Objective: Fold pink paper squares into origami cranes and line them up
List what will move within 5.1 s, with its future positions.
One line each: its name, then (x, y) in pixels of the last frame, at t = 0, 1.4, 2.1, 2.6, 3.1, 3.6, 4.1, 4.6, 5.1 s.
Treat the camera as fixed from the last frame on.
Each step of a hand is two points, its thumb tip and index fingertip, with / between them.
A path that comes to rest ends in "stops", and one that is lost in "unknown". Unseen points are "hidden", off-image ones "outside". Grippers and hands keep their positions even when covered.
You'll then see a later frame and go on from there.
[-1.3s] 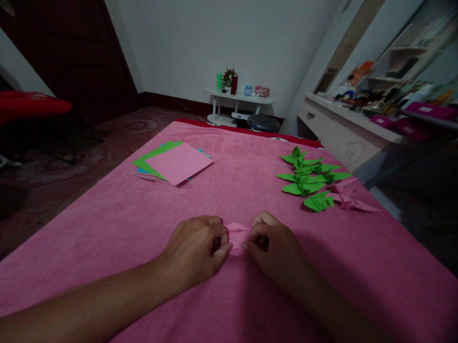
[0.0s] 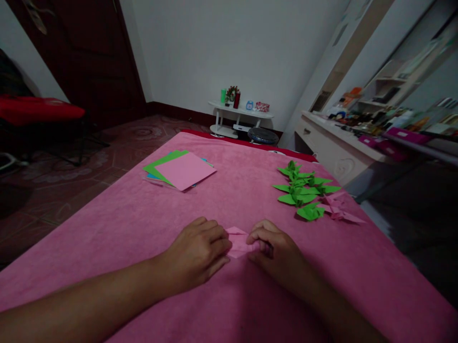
partly folded pink origami paper: (238, 242) (237, 242) (235, 233) (234, 245) (242, 245) (242, 241) stops
left hand: (230, 259)/(231, 253) (232, 230)/(230, 226) (238, 222)/(239, 216) (250, 239)/(263, 232) (240, 270)/(242, 254) (235, 242)/(242, 248) (234, 253)/(240, 250) (232, 257)/(236, 254) (229, 247)/(230, 256)
right hand: (258, 253)/(252, 249) (253, 233)/(254, 248) (244, 249)/(249, 265) (250, 252)/(246, 253) (251, 261)/(248, 268) (251, 250)/(246, 251) (250, 251)/(246, 258) (252, 256)/(244, 261) (251, 248)/(248, 255)

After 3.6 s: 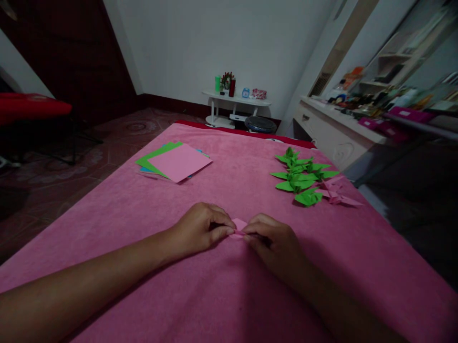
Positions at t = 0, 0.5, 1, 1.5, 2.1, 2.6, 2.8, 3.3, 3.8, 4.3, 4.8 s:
left hand: (232, 230)/(239, 235) (232, 240)/(237, 237) (230, 244)/(234, 241) (227, 235)/(228, 243) (225, 235)/(226, 242) (225, 234)/(226, 240) (224, 234)/(226, 241) (224, 235)/(225, 241) (227, 238)/(224, 241) (224, 239)/(224, 231) (224, 238)/(230, 215)
right hand: (249, 236)/(243, 238) (247, 238)/(244, 244) (249, 242)/(242, 247) (248, 235)/(245, 242) (246, 235)/(251, 241) (251, 237)/(252, 242) (252, 236)/(254, 243) (252, 237)/(252, 242) (254, 235)/(254, 241) (252, 237)/(252, 226) (256, 240)/(260, 237)

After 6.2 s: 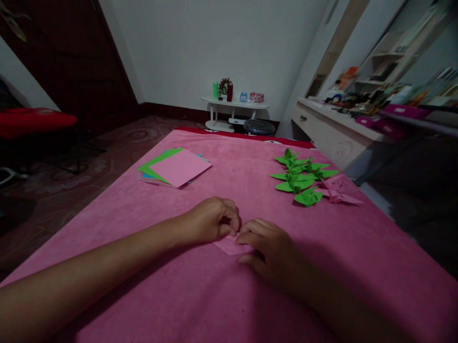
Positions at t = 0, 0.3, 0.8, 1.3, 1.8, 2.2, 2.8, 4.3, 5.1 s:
partly folded pink origami paper: (233, 244) (234, 243) (233, 240) (233, 240) (231, 241) (232, 241) (231, 241) (238, 242) (233, 191)
left hand: (234, 232)/(237, 234) (230, 261)/(233, 249) (224, 250)/(229, 255) (225, 248)/(227, 253) (223, 242)/(222, 248) (222, 242)/(221, 248) (223, 243)/(220, 248) (220, 247)/(215, 254) (232, 193)/(229, 205)
right hand: (238, 258)/(237, 245) (239, 255)/(239, 249) (240, 253)/(238, 258) (243, 249)/(243, 256) (241, 249)/(244, 251) (245, 246)/(245, 251) (244, 246)/(244, 250) (248, 226)/(246, 229) (235, 196)/(239, 194)

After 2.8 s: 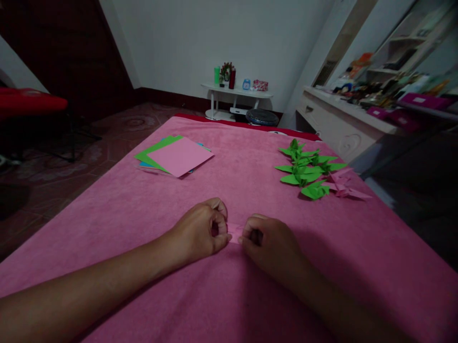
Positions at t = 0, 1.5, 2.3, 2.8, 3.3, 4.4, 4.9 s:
partly folded pink origami paper: (235, 233) (243, 236) (240, 182) (238, 202) (236, 206) (242, 221) (246, 222)
left hand: (227, 236)/(224, 241) (224, 240)/(219, 247) (240, 184)/(235, 197) (241, 199)/(239, 210) (246, 206)/(230, 215) (250, 217)/(244, 224) (248, 215)/(237, 227)
right hand: (249, 239)/(248, 243) (254, 219)/(251, 223) (243, 187)/(246, 185) (246, 202)/(247, 205) (244, 205)/(248, 213) (247, 203)/(249, 208) (246, 200)/(250, 207)

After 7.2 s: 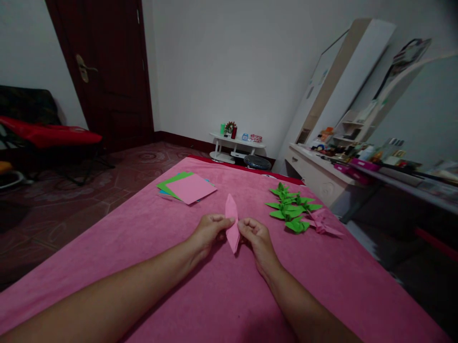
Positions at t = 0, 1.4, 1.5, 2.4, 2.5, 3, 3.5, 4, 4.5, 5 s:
partly folded pink origami paper: (233, 223) (236, 226) (236, 226) (236, 225) (235, 225) (235, 221) (235, 220) (236, 224) (237, 224) (245, 218)
left hand: (235, 220)/(228, 228) (237, 221)/(234, 231) (237, 221)/(235, 231) (238, 226)/(239, 227) (239, 226)/(237, 227) (239, 228)/(240, 232) (239, 226)/(239, 228) (238, 226)/(238, 227) (239, 227)/(240, 231) (238, 228)/(248, 220)
right hand: (240, 224)/(239, 230) (241, 223)/(243, 228) (240, 224)/(244, 225) (241, 226)/(241, 228) (240, 227)/(240, 229) (241, 229)/(240, 232) (236, 231)/(235, 232) (240, 227)/(236, 233) (242, 228)/(239, 228) (244, 225)/(244, 218)

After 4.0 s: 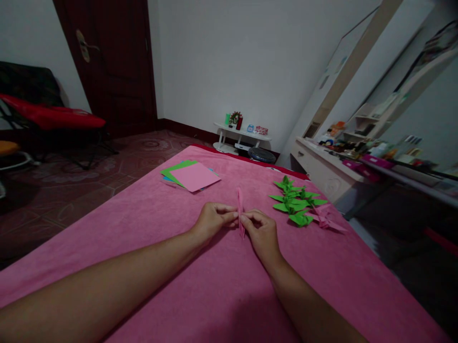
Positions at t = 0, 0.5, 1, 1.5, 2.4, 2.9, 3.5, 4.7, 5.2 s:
partly folded pink origami paper: (240, 213) (242, 214) (251, 208) (244, 217) (242, 219) (244, 216) (243, 216) (240, 226) (238, 211)
left hand: (243, 215)/(242, 216) (243, 216)/(244, 221) (242, 217)/(253, 210) (244, 209)/(245, 204) (237, 216)/(244, 217) (247, 221)/(243, 218) (242, 214)/(240, 207) (244, 214)/(236, 217) (239, 207)/(234, 212)
right hand: (244, 217)/(240, 223) (246, 218)/(243, 218) (249, 215)/(249, 208) (246, 219)/(246, 210) (246, 216)/(250, 220) (247, 214)/(251, 221) (247, 213)/(250, 219) (244, 215)/(245, 222) (237, 218)/(234, 223)

